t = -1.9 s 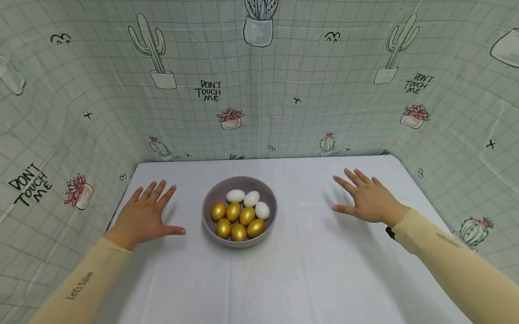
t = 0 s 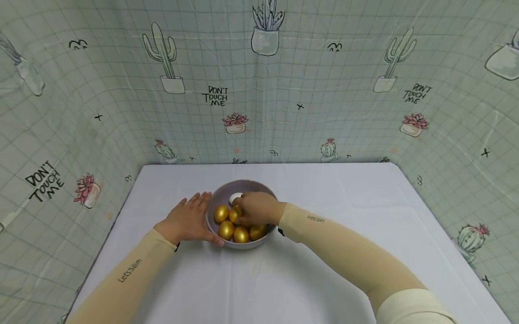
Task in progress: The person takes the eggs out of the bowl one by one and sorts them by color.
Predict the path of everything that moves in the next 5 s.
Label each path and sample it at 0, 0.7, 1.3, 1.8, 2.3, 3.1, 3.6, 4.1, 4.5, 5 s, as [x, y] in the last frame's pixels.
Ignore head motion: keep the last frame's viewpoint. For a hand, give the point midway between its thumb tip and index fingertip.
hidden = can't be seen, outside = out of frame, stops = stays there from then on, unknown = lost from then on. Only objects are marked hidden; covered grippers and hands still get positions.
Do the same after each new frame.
golden egg: [235, 214] [235, 217] [234, 215] [241, 197] [268, 174] [284, 185] stops
right hand: [238, 213] [235, 218] [234, 216] [242, 198] [267, 176] [286, 185] [285, 186] [287, 185] [293, 185] [283, 174]

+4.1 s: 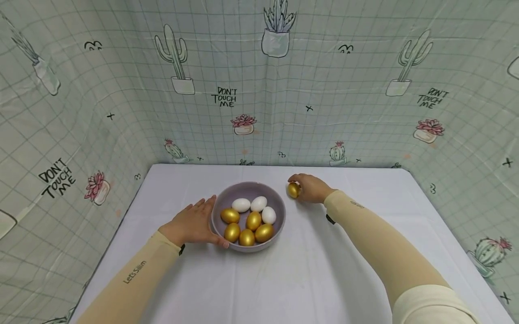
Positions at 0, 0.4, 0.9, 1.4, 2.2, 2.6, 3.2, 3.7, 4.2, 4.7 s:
golden egg: [230, 216] [230, 216] [230, 216] [230, 216] [230, 218] [233, 218] [234, 218] [235, 213] [247, 204] [276, 185]
right hand: [294, 188] [300, 189] [291, 176] [251, 199] [234, 217] [236, 217] [235, 218] [236, 213] [248, 203] [277, 186]

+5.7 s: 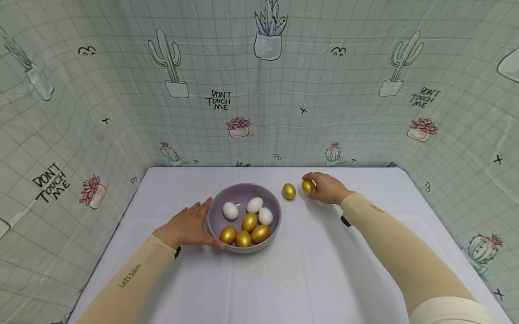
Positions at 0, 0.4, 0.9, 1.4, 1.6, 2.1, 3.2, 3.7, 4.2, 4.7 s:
right hand: [307, 186] [306, 187] [305, 189] [306, 189] [310, 189] [318, 179] [245, 202] [228, 224] [227, 233] [228, 232]

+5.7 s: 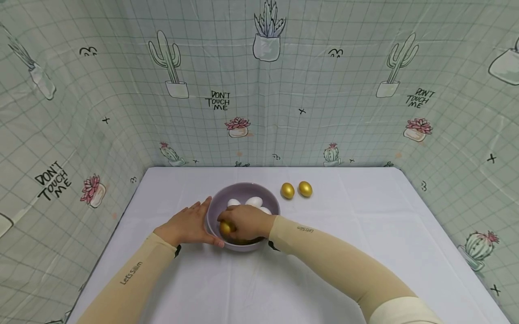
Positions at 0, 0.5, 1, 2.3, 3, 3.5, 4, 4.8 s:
golden egg: [226, 228] [234, 214] [256, 199] [318, 183] [320, 188] stops
right hand: [226, 227] [234, 214] [255, 200] [317, 183] [318, 186] [317, 187] [320, 187] [319, 180]

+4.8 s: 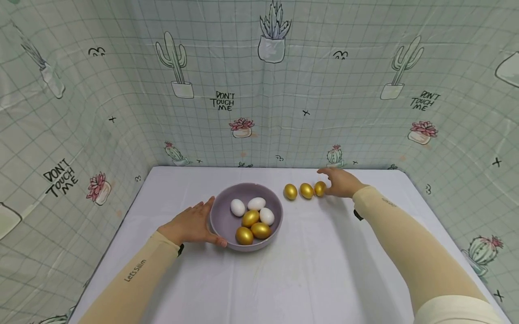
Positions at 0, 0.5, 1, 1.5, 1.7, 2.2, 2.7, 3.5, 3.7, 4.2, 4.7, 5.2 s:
golden egg: [244, 236] [244, 236] [244, 236] [244, 236] [244, 235] [244, 236] [243, 235] [242, 223] [244, 218] [255, 207] [280, 189] [315, 177]
right hand: [322, 182] [297, 176] [257, 202] [244, 231] [245, 233] [244, 235] [242, 234] [242, 224] [244, 219] [254, 207] [280, 190] [313, 178]

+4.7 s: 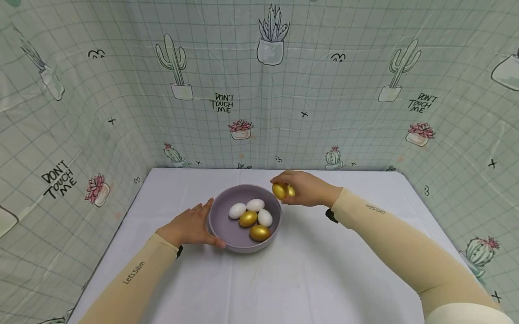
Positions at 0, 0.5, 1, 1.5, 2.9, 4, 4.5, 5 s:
golden egg: [279, 191] [314, 178] [332, 181] [334, 188] [331, 190] stops
right hand: [279, 191] [312, 180] [330, 181] [333, 186] [332, 188] [296, 173] [268, 186] [257, 198]

